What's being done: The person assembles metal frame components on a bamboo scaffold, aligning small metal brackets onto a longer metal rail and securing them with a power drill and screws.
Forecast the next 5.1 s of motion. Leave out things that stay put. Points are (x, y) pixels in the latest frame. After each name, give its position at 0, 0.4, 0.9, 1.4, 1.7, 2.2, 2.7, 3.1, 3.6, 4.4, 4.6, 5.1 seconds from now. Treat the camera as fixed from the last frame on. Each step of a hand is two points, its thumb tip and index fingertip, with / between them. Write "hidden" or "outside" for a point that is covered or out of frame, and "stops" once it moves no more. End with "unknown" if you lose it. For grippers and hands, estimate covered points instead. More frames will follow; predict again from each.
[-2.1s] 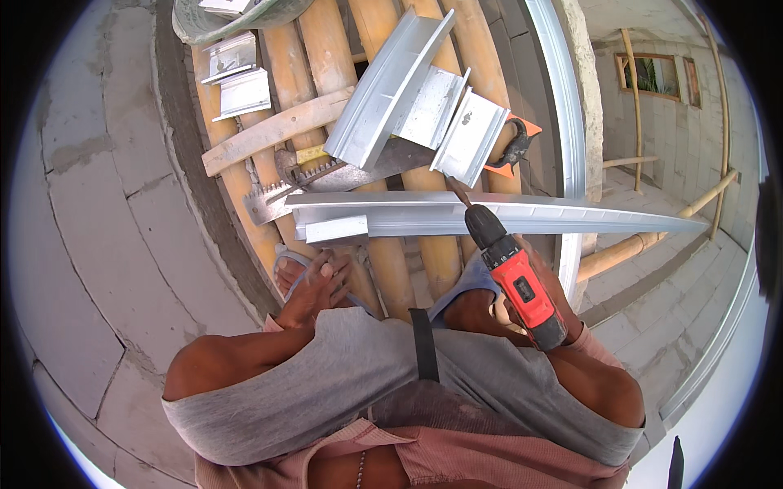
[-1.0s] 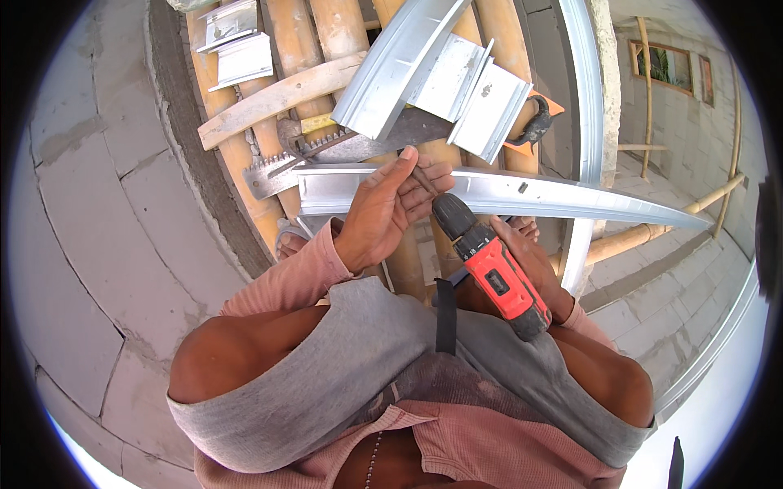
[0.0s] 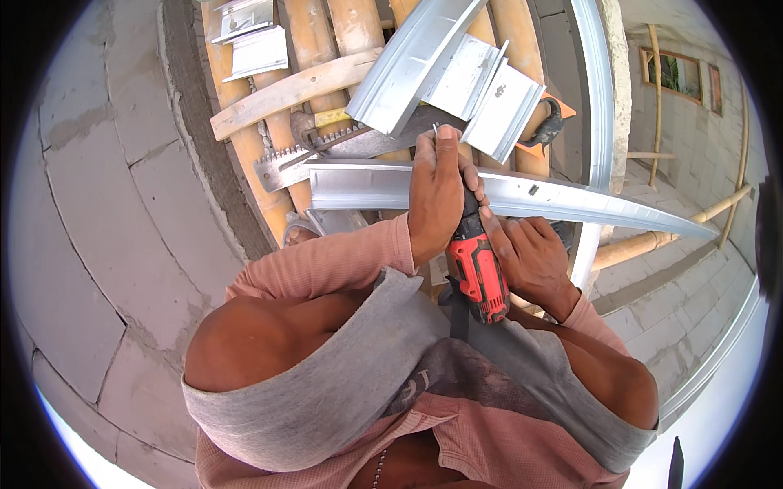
red and black cordless drill: (475, 259) (472, 260) (530, 217) outside outside outside outside outside hidden hidden hidden hidden
long metal rail: (508, 196) (508, 196) (502, 190) (504, 191) (495, 191) (502, 191) (532, 212) (503, 205) (475, 182) (465, 195) (477, 199) (486, 210)
small metal bracket: (336, 222) (336, 222) (336, 222) (336, 222) (336, 222) (336, 222) (336, 222) (336, 222) (336, 222) (244, 231) (305, 193) (342, 173)
small screw: (436, 127) (423, 157) (529, 79) hidden hidden hidden hidden hidden hidden hidden hidden hidden
left hand: (447, 124)/(462, 138) (434, 161)/(460, 164) (357, 234)/(362, 172) (372, 204)/(385, 159) (372, 195)/(385, 158) (364, 187)/(386, 152) (354, 234)/(375, 177) (318, 200)/(312, 166) (329, 221)/(297, 219) (230, 240)/(241, 231) (304, 205)/(298, 213) (352, 195)/(340, 195)
right hand: (497, 248)/(485, 212) (503, 251)/(478, 225) (547, 235)/(555, 168) outside outside (460, 91)/(400, 46) (558, 225)/(556, 183) (564, 220)/(556, 186) (577, 212)/(564, 179) (567, 222)/(548, 190) (566, 226)/(546, 190) (557, 230)/(540, 182)

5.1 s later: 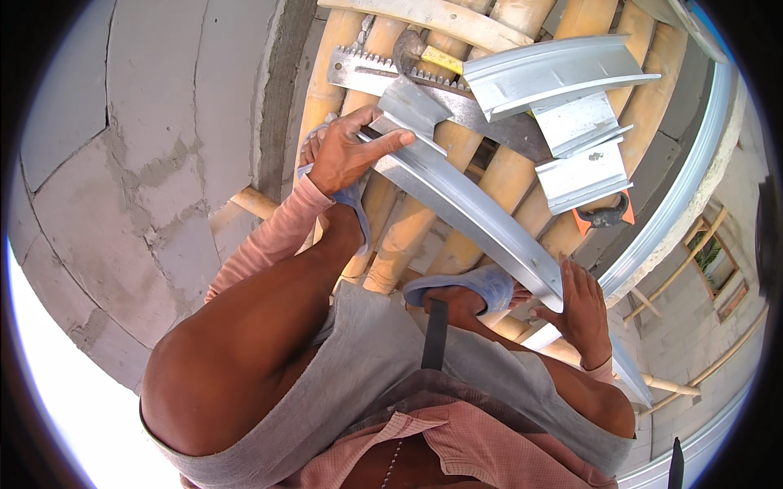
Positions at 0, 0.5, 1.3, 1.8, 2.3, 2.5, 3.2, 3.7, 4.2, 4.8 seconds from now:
long metal rail: (502, 238) (488, 234) (505, 240) (490, 241) (491, 238) (485, 246) (483, 241) (476, 236) (485, 243) (483, 238)
small metal bracket: (411, 114) (412, 117) (421, 142) (427, 149) (425, 145) (414, 143) (396, 145) (429, 142) (433, 167) (441, 161)
left hand: (411, 139)/(396, 131) (401, 123)/(384, 95) (342, 103)/(342, 103) (376, 147)/(389, 131) (373, 153)/(383, 129) (364, 150)/(384, 128) (384, 154)/(378, 135) (375, 161)/(377, 138) (371, 157)/(391, 134) (368, 163)/(380, 137)
right hand: (548, 301)/(566, 253) (439, 164)/(442, 142) (418, 199)/(437, 172) (446, 157)/(452, 144) (435, 179)/(444, 141) (428, 187)/(429, 152) (410, 173)/(418, 155) (439, 158)/(450, 127) (462, 174)/(439, 126) (442, 198)/(466, 154)

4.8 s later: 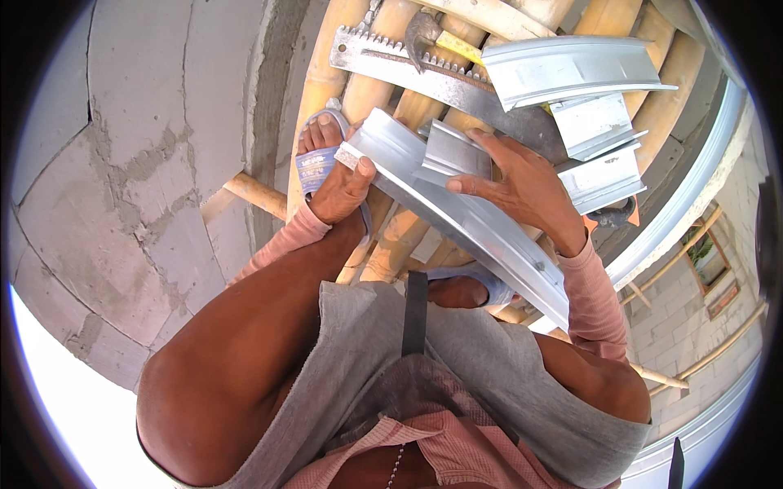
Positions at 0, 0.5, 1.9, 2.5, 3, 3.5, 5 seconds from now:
long metal rail: (492, 235) (494, 246) (514, 232) (495, 242) (496, 235) (508, 238) (493, 232)
small metal bracket: (455, 156) (418, 148) (407, 143) (425, 156) (436, 136) (472, 184) (483, 165)
left hand: (374, 154)/(384, 124) (387, 148)/(364, 114) (403, 148)/(410, 134) (400, 157)/(407, 143) (400, 161)/(413, 135) (392, 130)/(406, 125) (387, 121)/(406, 113)
right hand: (453, 194)/(476, 146) (426, 183)/(438, 136) (409, 189)/(430, 127) (426, 191)/(438, 148) (460, 133)/(456, 121) (498, 178)/(486, 139) (456, 171)/(496, 116)

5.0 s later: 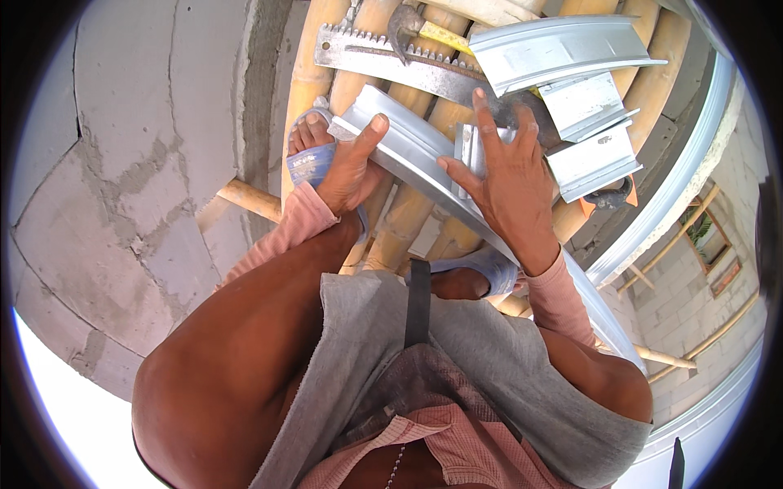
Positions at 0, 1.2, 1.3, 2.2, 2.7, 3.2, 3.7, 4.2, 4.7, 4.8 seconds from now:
long metal rail: (489, 220) (487, 222) (488, 221) (499, 218) (505, 222) (517, 218) (520, 214) (527, 225) (518, 219) (519, 220)
small metal bracket: (475, 153) (424, 142) (427, 143) (407, 140) (402, 130) (409, 132) (401, 126) (405, 127) (399, 123) (400, 125)
left hand: (375, 115)/(394, 107) (348, 100)/(391, 107) (348, 100)/(393, 107) (328, 91)/(386, 100) (344, 109)/(379, 98) (390, 135)/(368, 92) (385, 138)/(379, 110) (398, 128)/(385, 107) (400, 139)/(388, 111) (399, 136)/(388, 109)
right hand: (448, 161)/(484, 103) (420, 166)/(416, 128) (429, 150)/(430, 119) (412, 167)/(428, 127) (416, 155)/(420, 126) (419, 164)/(429, 126) (410, 158)/(422, 123) (413, 149)/(422, 121) stops

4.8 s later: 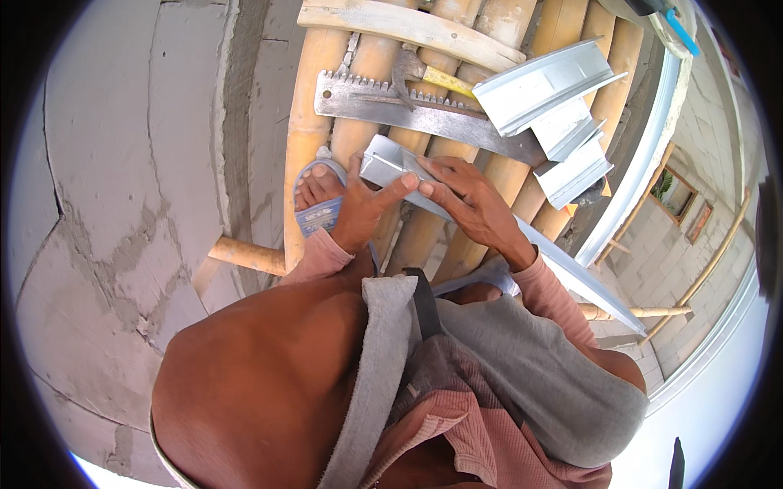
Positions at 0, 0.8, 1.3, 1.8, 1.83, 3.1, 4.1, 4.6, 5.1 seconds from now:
red and black cordless drill: hidden hidden hidden outside outside outside (565, 342) (564, 332) (563, 333)
long metal rail: (526, 235) (558, 261) (573, 268) (576, 271) (576, 269) (557, 259) (567, 257) stops
small metal bracket: (409, 167) (457, 189) (498, 206) (499, 203) (498, 204) (502, 208) (509, 210) stops
left hand: (413, 179)/(386, 151) (447, 193)/(423, 161) (507, 218)/(473, 179) (502, 220)/(478, 154) (500, 223)/(479, 157) (510, 230)/(492, 171) (500, 213)/(485, 190) (503, 223)/(487, 175) (503, 225)/(481, 164)
right hand: (427, 191)/(424, 161) (469, 209)/(464, 183) (518, 230)/(516, 206) stops

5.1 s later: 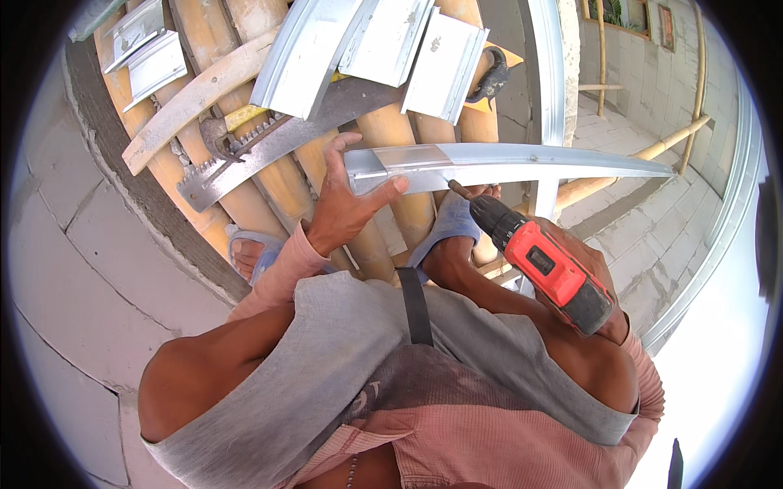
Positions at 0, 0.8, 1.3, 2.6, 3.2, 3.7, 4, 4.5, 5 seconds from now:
red and black cordless drill: (541, 259) (532, 266) (535, 264) (535, 262) (536, 259) (535, 255) (534, 253) (528, 248) (521, 246)
small screw: (444, 177) (443, 174) (442, 175) (437, 175) (440, 173) (438, 171) (436, 171) stops
left hand: (404, 184)/(355, 136) (403, 177)/(365, 141) (403, 175)/(366, 143) (404, 176)/(368, 148) (405, 173)/(396, 158) stops
right hand: (529, 284)/(531, 223) (530, 286)/(526, 219) (528, 287)/(527, 217) (533, 285)/(524, 207) (533, 291)/(528, 207) (534, 286)/(523, 198) (530, 286)/(521, 195) (533, 278)/(520, 193) (533, 270)/(513, 185)

